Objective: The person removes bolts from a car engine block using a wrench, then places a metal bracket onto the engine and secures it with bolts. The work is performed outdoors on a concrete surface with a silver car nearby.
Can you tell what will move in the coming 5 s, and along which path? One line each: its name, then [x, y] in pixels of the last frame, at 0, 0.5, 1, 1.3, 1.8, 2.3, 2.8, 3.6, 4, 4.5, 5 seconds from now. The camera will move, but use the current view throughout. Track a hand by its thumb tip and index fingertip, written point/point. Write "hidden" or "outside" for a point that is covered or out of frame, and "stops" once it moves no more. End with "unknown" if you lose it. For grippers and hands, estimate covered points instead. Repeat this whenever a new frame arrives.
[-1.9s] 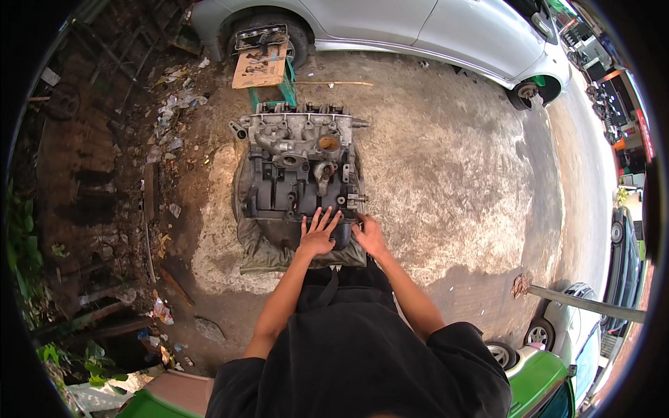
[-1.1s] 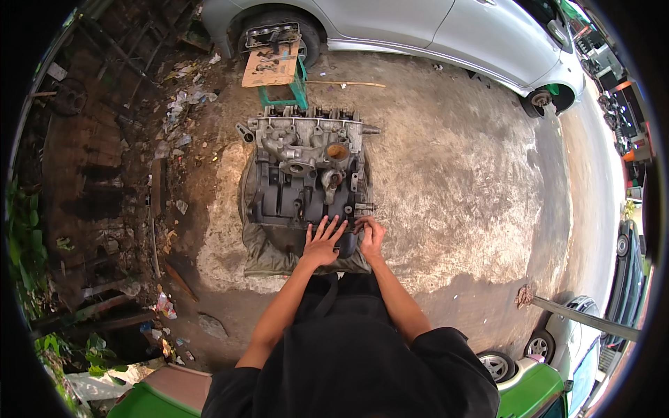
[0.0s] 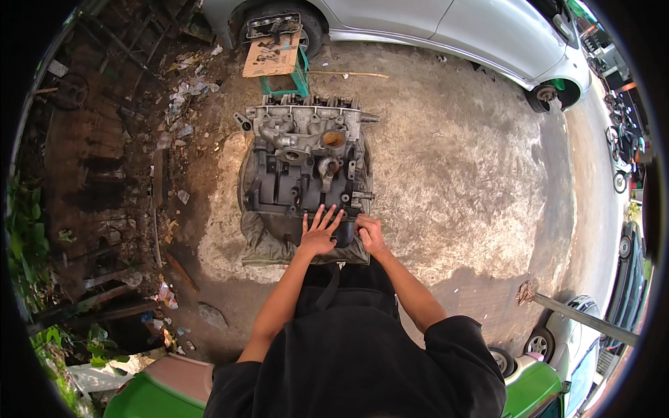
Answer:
small combination wrench: [354, 222] [353, 220] [352, 218] [352, 221] [349, 221] [353, 216] [376, 211] [385, 227] [383, 221] [429, 162] [415, 113]
right hand: [358, 227]/[359, 230] [355, 231]/[357, 233] [354, 235]/[356, 236] [352, 237]/[355, 236] [352, 230]/[351, 232] [353, 219]/[352, 222] [376, 210]/[375, 217] [414, 213]/[415, 219] [407, 202]/[405, 206] [436, 158]/[433, 168] [420, 114]/[420, 122]

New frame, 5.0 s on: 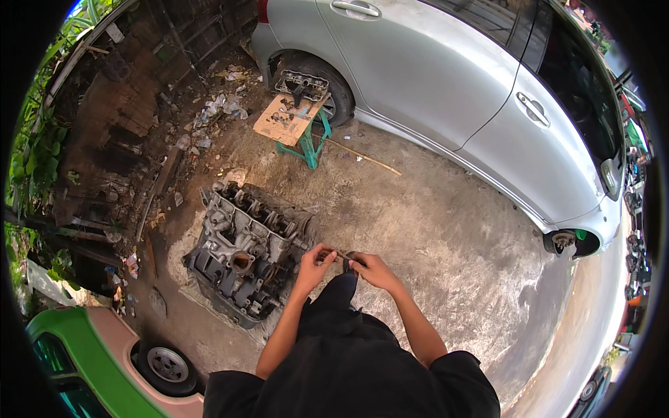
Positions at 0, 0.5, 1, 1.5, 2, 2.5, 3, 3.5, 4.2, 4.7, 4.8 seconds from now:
small combination wrench: [348, 257] [375, 173] [347, 118] [320, 97] [297, 104] [283, 122] [295, 116] [315, 92] [328, 95] [324, 85] [322, 79]
black metal bracket: [300, 91] [300, 91] [300, 91] [300, 91] [300, 91] [300, 91] [300, 91] [300, 91] [304, 97] [293, 85] [289, 79]
small dark bolts: hidden hidden hidden [270, 123] [270, 123] [270, 123] [268, 126] [278, 105] hidden hidden hidden
left hand: [334, 252]/[335, 251] [337, 169]/[343, 172] [315, 131]/[318, 131] [289, 119]/[292, 119] [269, 112]/[272, 112] [270, 131]/[268, 128] [272, 131]/[271, 130] [282, 109]/[283, 107] [301, 96]/[299, 108] [294, 89]/[290, 95] [291, 85]/[286, 87]
right hand: [351, 261]/[352, 266] [376, 177]/[374, 185] [345, 113]/[346, 121] [319, 96]/[320, 104] [294, 106]/[296, 111] [281, 123]/[284, 123] [291, 117]/[293, 117] [309, 93]/[314, 90] [319, 95]/[322, 100] [313, 87]/[318, 89] [311, 83]/[315, 83]

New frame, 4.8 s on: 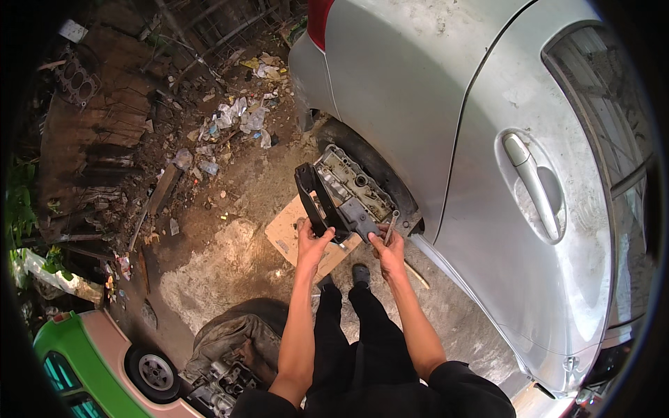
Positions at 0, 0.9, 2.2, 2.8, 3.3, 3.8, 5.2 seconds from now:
small combination wrench: [390, 230] [412, 340] outside hidden hidden hidden outside
black metal bracket: [334, 210] [342, 339] outside outside outside outside outside
left hand: [334, 230]/[325, 219] [324, 350]/[328, 346] outside outside outside outside outside
right hand: [369, 234]/[377, 228] [396, 344]/[400, 345] outside outside outside outside outside

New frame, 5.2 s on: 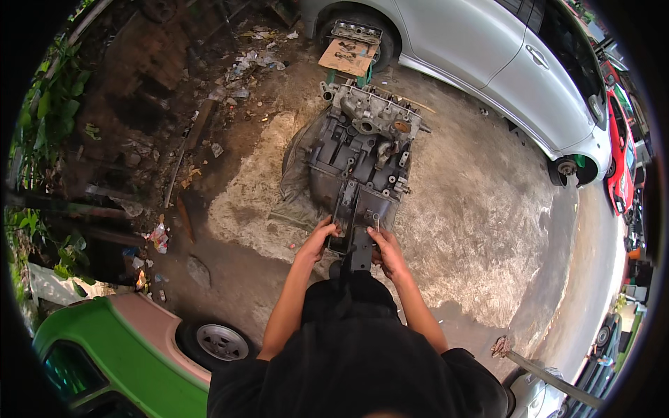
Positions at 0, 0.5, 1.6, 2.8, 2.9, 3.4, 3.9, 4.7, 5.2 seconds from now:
small combination wrench: [377, 226] [368, 204] [365, 213] [362, 213] stops
black metal bracket: [352, 225] [349, 198] [350, 199] [347, 199] stops
small dark bolts: hidden hidden hidden hidden hidden [328, 182] [338, 168] [345, 178] [344, 180]
left hand: [338, 229]/[339, 217] [337, 199]/[336, 201] [339, 203]/[334, 210] [336, 205]/[333, 206] [337, 205]/[334, 203] [325, 185]/[336, 181] [342, 172]/[346, 167] [343, 186]/[344, 179] [342, 186]/[344, 181]
right hand: [370, 229]/[366, 233] [355, 203]/[355, 200] [355, 208]/[358, 206] [353, 208]/[353, 215] [352, 209]/[353, 218] [354, 205]/[353, 213] [353, 204]/[352, 209] stops

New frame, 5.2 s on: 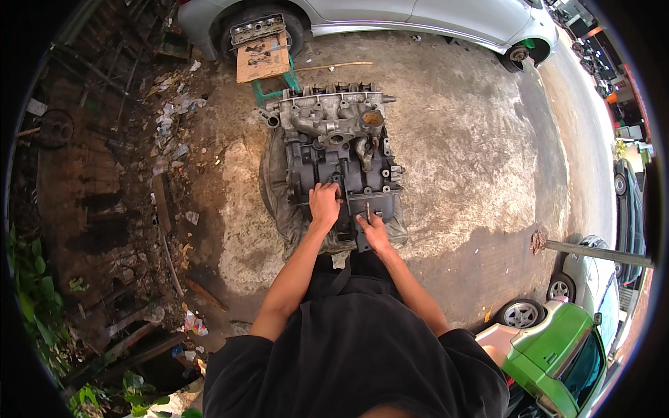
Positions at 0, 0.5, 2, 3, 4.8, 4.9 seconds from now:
small combination wrench: [368, 214] [368, 215] [369, 214] [369, 215] [402, 209] [405, 210]
left hand: [338, 201]/[337, 196] [340, 201]/[335, 193] [338, 200]/[333, 195] [338, 201]/[333, 191] [364, 213]/[365, 206] [369, 213]/[370, 207]
right hand: [357, 216]/[356, 213] [358, 217]/[356, 214] [358, 216]/[356, 213] [358, 216]/[355, 213] [406, 208]/[399, 202] [410, 208]/[403, 202]

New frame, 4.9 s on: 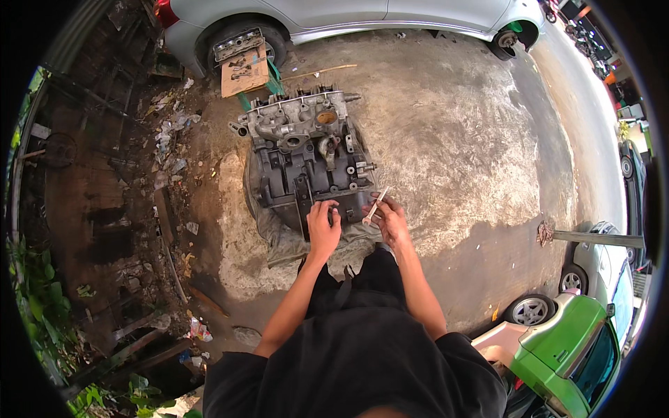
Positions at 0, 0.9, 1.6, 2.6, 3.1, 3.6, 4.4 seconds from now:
small combination wrench: [375, 206] [440, 166] [415, 60] [328, 12] [277, 19] [253, 47] [249, 62]
left hand: [336, 212]/[336, 205] [382, 181]/[384, 187] [378, 82]/[381, 87] [305, 42]/[310, 43] [265, 43]/[269, 43] [253, 62]/[256, 61] [252, 73]/[253, 72]
right hand: [380, 203]/[373, 198] [434, 167]/[428, 163] [410, 70]/[403, 72] [328, 23]/[322, 26] [282, 29]/[278, 32] [263, 58]/[259, 58] [263, 70]/[257, 70]

